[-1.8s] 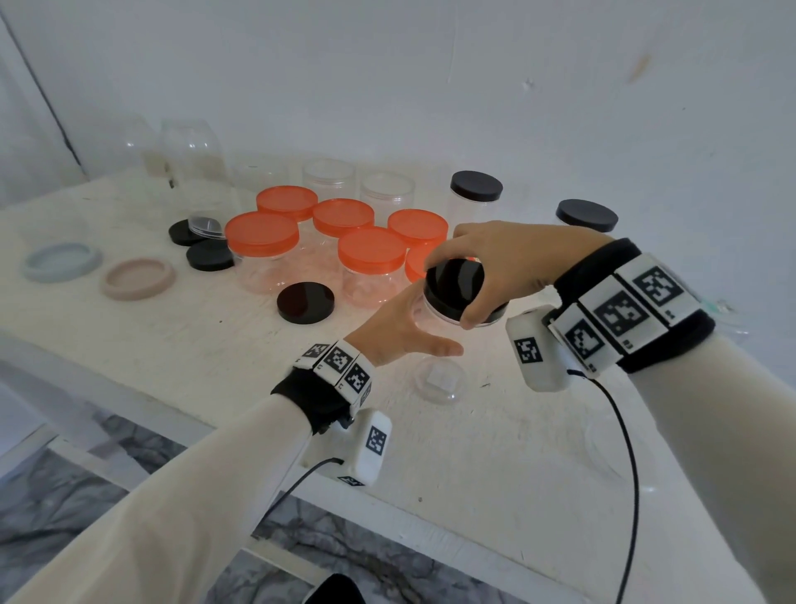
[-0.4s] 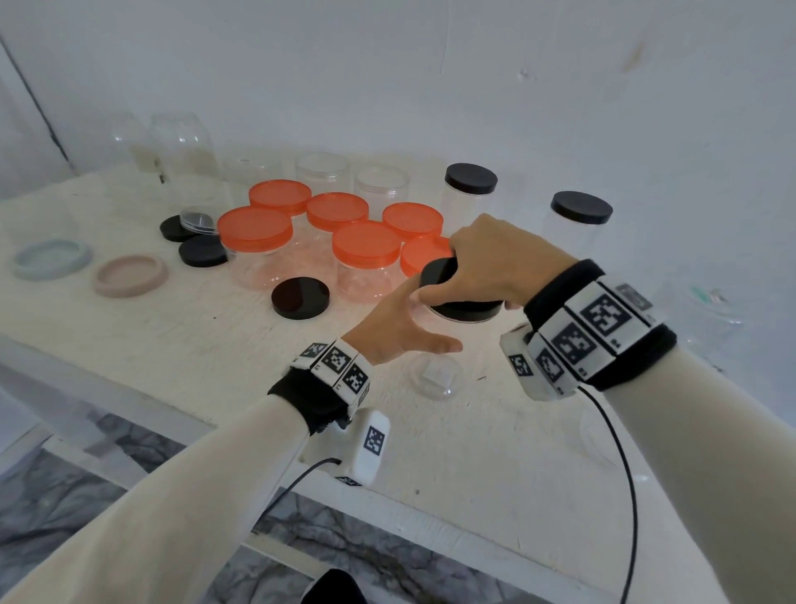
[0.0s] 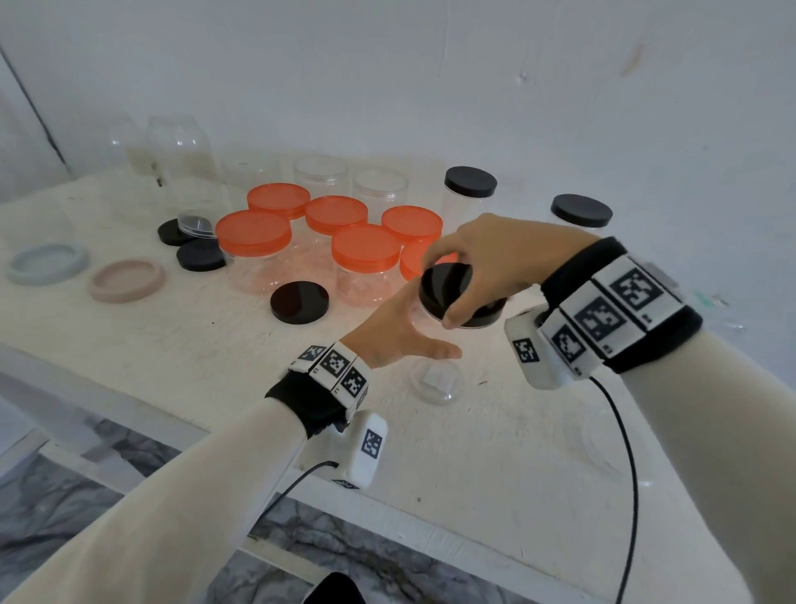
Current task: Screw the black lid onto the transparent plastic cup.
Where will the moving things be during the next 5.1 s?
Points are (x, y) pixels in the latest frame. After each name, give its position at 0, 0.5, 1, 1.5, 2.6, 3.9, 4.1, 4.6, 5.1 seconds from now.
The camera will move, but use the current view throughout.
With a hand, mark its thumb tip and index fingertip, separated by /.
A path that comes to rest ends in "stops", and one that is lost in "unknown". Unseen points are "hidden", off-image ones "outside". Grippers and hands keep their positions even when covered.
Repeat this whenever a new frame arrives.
black screw lid: (460, 294) (461, 294) (460, 296) (461, 297) (462, 295) (514, 222) (510, 212) (508, 203) (512, 203)
tall clear plastic jar: (445, 356) (445, 357) (445, 358) (445, 359) (446, 359) (501, 268) (498, 259) (494, 249) (501, 248)
left hand: (468, 348)/(454, 275) (466, 352)/(454, 272) (465, 351)/(456, 269) (465, 354)/(455, 273) (465, 354)/(463, 278) (443, 295)/(448, 254) stops
right hand: (436, 324)/(424, 277) (448, 333)/(417, 277) (458, 334)/(414, 280) (457, 336)/(413, 281) (451, 326)/(426, 261) (489, 256)/(515, 220) (485, 247)/(510, 212) (485, 235)/(510, 202) (494, 221)/(536, 182)

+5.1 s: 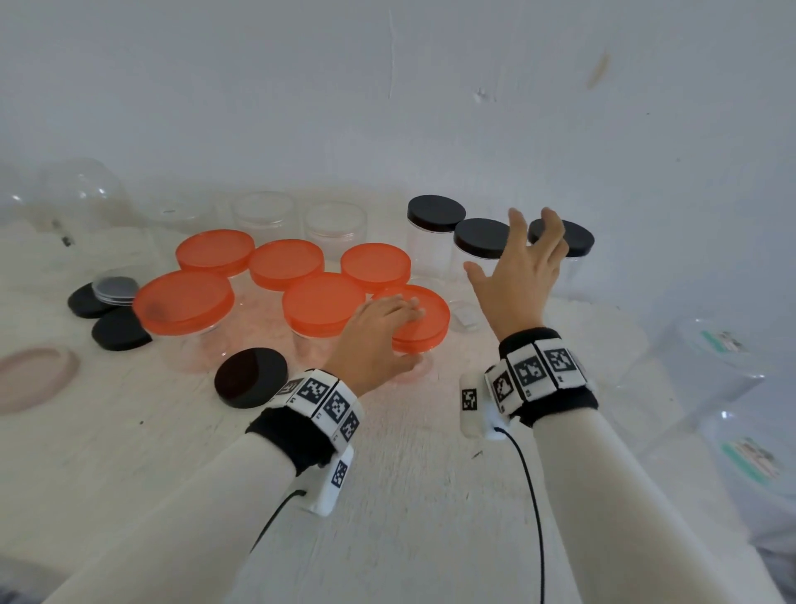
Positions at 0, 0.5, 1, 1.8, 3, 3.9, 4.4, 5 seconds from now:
black screw lid: (250, 377) (250, 377) (250, 377) (255, 381) (293, 366) (464, 342) (485, 357) (479, 364)
tall clear plastic jar: (728, 473) (728, 473) (728, 473) (448, 414) (425, 377) (467, 402) (465, 410) (460, 417)
left hand: (420, 351)/(423, 305) (421, 352)/(422, 308) (416, 351)/(421, 304) (267, 384)/(267, 346) (311, 410)/(308, 332) (485, 388)/(470, 318) (495, 396)/(494, 332) (492, 430)/(445, 328)
right hand: (469, 263)/(511, 216) (601, 365)/(637, 319) (661, 467)/(696, 387) (465, 463)/(500, 369) (441, 453)/(455, 377) (464, 440)/(490, 391) (466, 441)/(493, 396) (494, 369)/(493, 290)

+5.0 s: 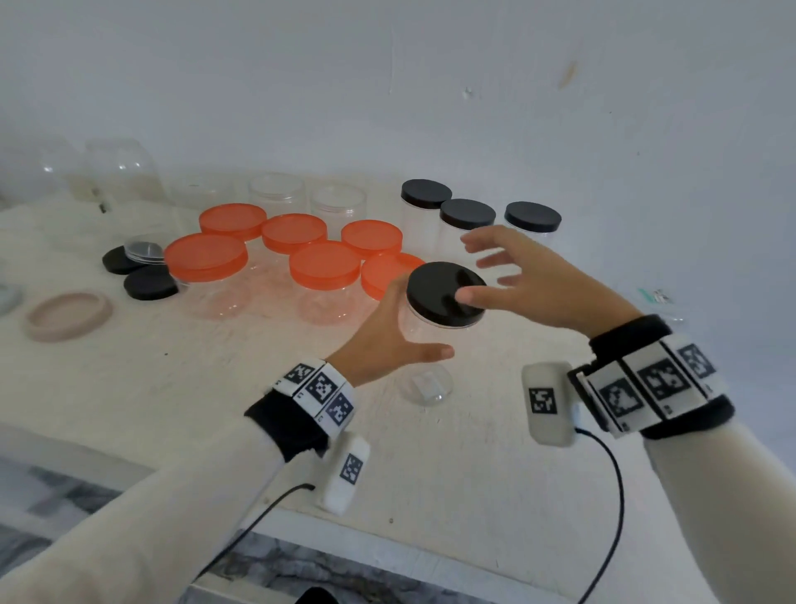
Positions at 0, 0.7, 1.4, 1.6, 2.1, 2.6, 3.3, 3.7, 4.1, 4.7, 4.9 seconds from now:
left hand: (456, 352)/(424, 277) (462, 349)/(435, 288) (460, 350)/(440, 290) (459, 351)/(437, 288) (452, 352)/(437, 284) (448, 354)/(441, 293) (444, 353)/(438, 292) (443, 353)/(441, 292) (443, 356)/(437, 296) (446, 358)/(440, 291) (449, 357)/(446, 291)
right hand: (454, 292)/(459, 237) (455, 316)/(398, 272) (448, 322)/(394, 281) (431, 318)/(396, 274) (408, 319)/(408, 262) (455, 335)/(395, 295) (447, 340)/(392, 294) (460, 336)/(397, 297) (463, 338)/(397, 301) (405, 329)/(411, 285) (438, 340)/(395, 281)

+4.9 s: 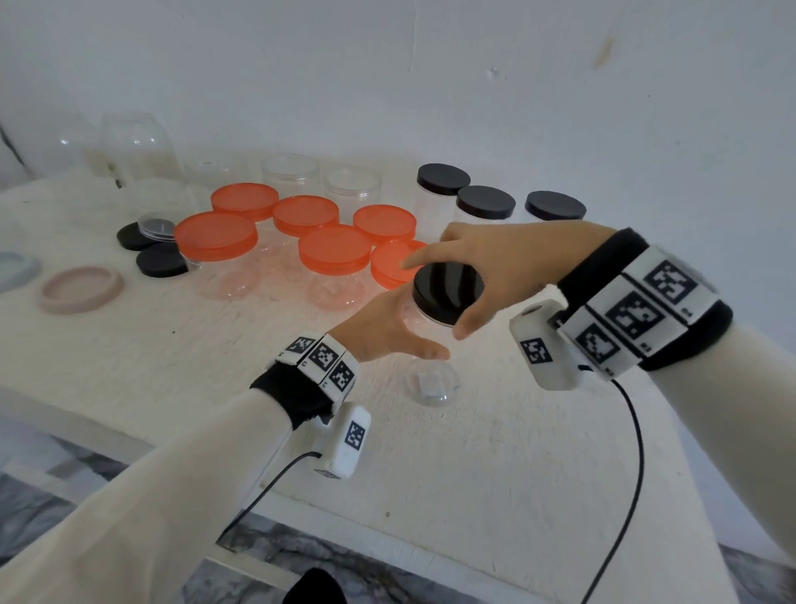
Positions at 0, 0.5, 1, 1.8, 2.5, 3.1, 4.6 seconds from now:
black screw lid: (450, 293) (452, 294) (452, 295) (452, 295) (456, 297) (520, 283) (529, 229)
tall clear plastic jar: (439, 354) (440, 354) (441, 354) (441, 354) (442, 355) (499, 340) (513, 282)
left hand: (455, 351)/(457, 282) (460, 351)/(461, 277) (452, 356)/(454, 283) (459, 354)/(457, 282) (461, 357)/(455, 283) (421, 307)/(422, 263) (427, 291)/(430, 254)
right hand: (445, 334)/(403, 269) (449, 331)/(410, 269) (448, 332)/(411, 282) (454, 332)/(406, 279) (433, 320)/(414, 268) (506, 317)/(488, 249) (512, 260)/(534, 206)

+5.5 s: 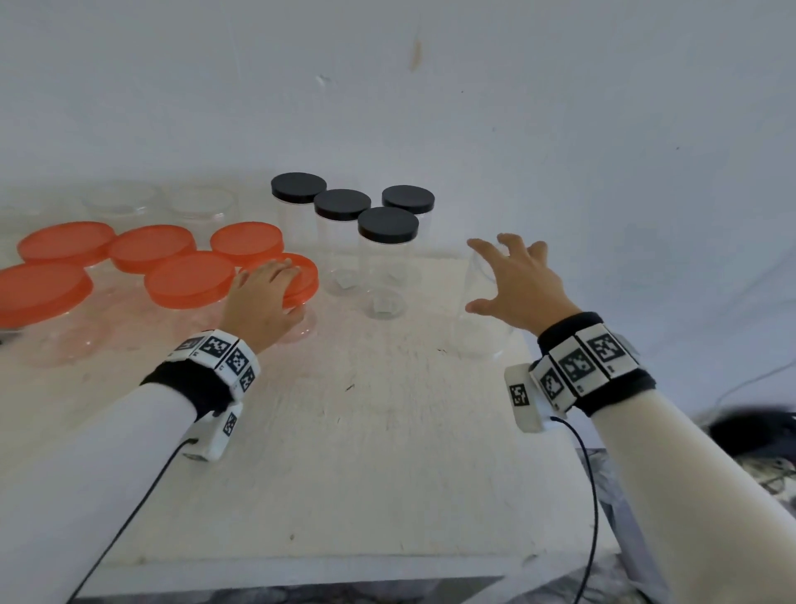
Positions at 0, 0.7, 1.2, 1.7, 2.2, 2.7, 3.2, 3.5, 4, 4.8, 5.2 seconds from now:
black screw lid: outside outside outside outside outside outside (53, 270) (104, 289) (83, 288) (79, 295) (75, 295)
tall clear plastic jar: (488, 305) (248, 325) (41, 286) outside outside (49, 330) (64, 349) (64, 353) outside (4, 354) (16, 355)
left hand: (301, 301)/(295, 264) (122, 327)/(120, 297) outside outside outside outside (27, 292)/(84, 247) (91, 316)/(131, 264) (67, 328)/(109, 248) (86, 343)/(98, 274) (100, 349)/(100, 279)
right hand: (466, 305)/(472, 239) (305, 352)/(300, 269) (133, 343)/(164, 277) (22, 356)/(79, 269) (43, 389)/(99, 314) (89, 382)/(133, 310) (85, 379)/(149, 313) (108, 376)/(132, 310) (103, 369)/(145, 288) (95, 321)/(11, 278) (94, 325)/(10, 288)

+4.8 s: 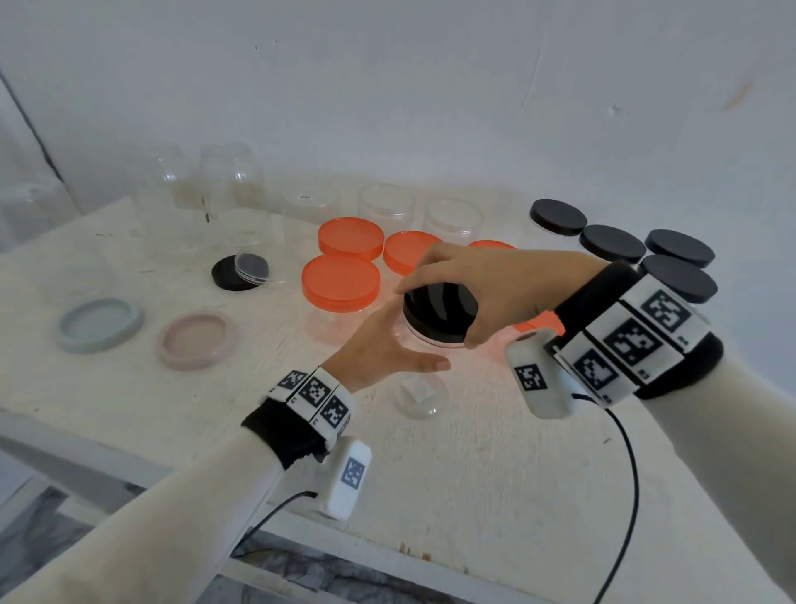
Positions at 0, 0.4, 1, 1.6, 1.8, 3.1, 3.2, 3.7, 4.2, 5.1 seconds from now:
left hand: (453, 360)/(444, 291) (451, 365)/(443, 296) (456, 362)/(446, 294) (446, 369)/(445, 297) (445, 366)/(444, 298) (457, 374)/(442, 302) stops
right hand: (461, 341)/(394, 286) (461, 345)/(394, 296) (436, 350)/(401, 292) (438, 361)/(396, 286) (437, 358)/(393, 298) (424, 356)/(406, 299) (401, 335)/(426, 295) (402, 339)/(410, 290) (399, 335)/(420, 289) (408, 344)/(413, 293)

